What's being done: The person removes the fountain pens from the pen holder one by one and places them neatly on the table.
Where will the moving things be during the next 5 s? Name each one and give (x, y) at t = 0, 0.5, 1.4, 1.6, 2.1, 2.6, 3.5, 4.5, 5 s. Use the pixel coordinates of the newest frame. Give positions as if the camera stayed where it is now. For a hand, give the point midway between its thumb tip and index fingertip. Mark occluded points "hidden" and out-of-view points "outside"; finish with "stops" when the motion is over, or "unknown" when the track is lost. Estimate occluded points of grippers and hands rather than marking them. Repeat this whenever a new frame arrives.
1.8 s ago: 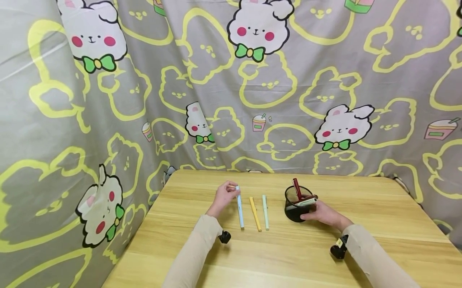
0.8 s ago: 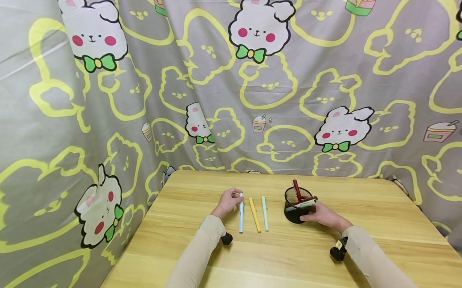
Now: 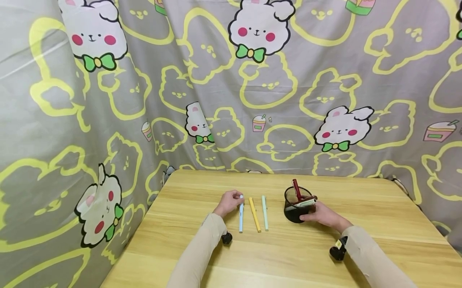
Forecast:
left hand: (244, 200) (244, 200) (244, 202) (243, 202) (242, 201) (247, 188) (276, 190) (298, 182) (296, 182)

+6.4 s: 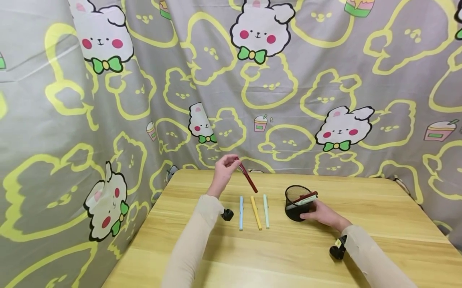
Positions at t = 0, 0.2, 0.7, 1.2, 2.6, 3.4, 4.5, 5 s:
dark red fountain pen: (248, 176) (243, 179) (230, 190) (228, 198) (228, 208) stops
left hand: (239, 160) (234, 163) (226, 171) (226, 179) (232, 191) (237, 194) (236, 197) (236, 199)

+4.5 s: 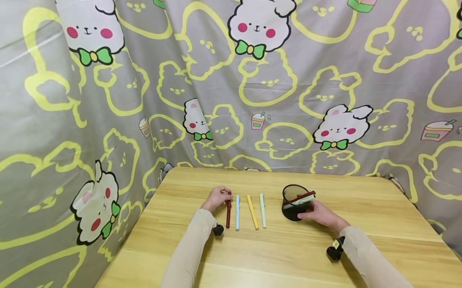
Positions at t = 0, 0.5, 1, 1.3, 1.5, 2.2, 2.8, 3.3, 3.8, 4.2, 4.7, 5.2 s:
pale green fountain pen: (301, 201) (301, 201) (301, 201) (301, 201) (301, 201) (301, 201) (303, 201) (302, 201) (298, 193) (292, 192) stops
left hand: (233, 196) (232, 199) (232, 191) (249, 186) (269, 186) (311, 192) (315, 197) (315, 197) (305, 192) (298, 189) (295, 187) (292, 178)

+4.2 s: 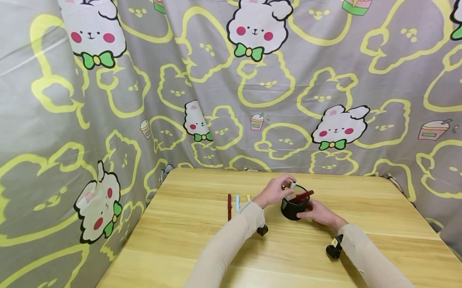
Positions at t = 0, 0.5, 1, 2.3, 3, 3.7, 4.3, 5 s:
pale green fountain pen: (291, 192) (288, 192) (287, 191) (258, 175) (221, 186) (212, 203) (218, 208) (219, 210)
left hand: (297, 188) (294, 186) (290, 177) (256, 160) (222, 168) (216, 186) (221, 192) (223, 197)

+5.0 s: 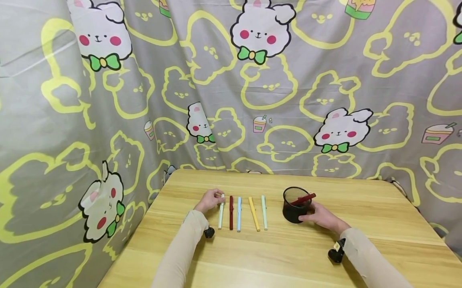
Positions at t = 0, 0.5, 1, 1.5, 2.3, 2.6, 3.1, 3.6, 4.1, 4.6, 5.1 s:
dark red fountain pen: (303, 200) (303, 200) (303, 200) (303, 200) (303, 200) (303, 200) (303, 200) (303, 200) (306, 200) (301, 196) (292, 196)
left hand: (225, 198) (226, 200) (225, 199) (222, 197) (273, 189) (291, 191) (304, 192) (312, 195) (316, 197) (311, 194) (302, 188)

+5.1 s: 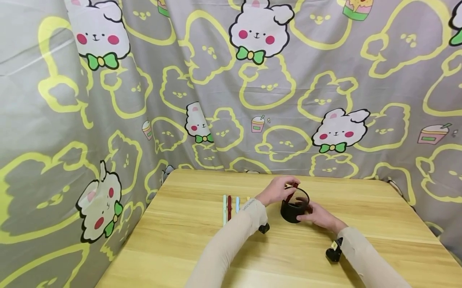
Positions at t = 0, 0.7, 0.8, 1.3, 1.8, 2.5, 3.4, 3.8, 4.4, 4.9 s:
dark red fountain pen: (290, 196) (288, 196) (288, 196) (290, 188) (271, 174) (233, 175) (214, 199) (215, 206) (215, 209) (215, 212)
left hand: (300, 187) (298, 187) (297, 186) (294, 174) (269, 159) (231, 160) (218, 184) (220, 191) (220, 194) (220, 198)

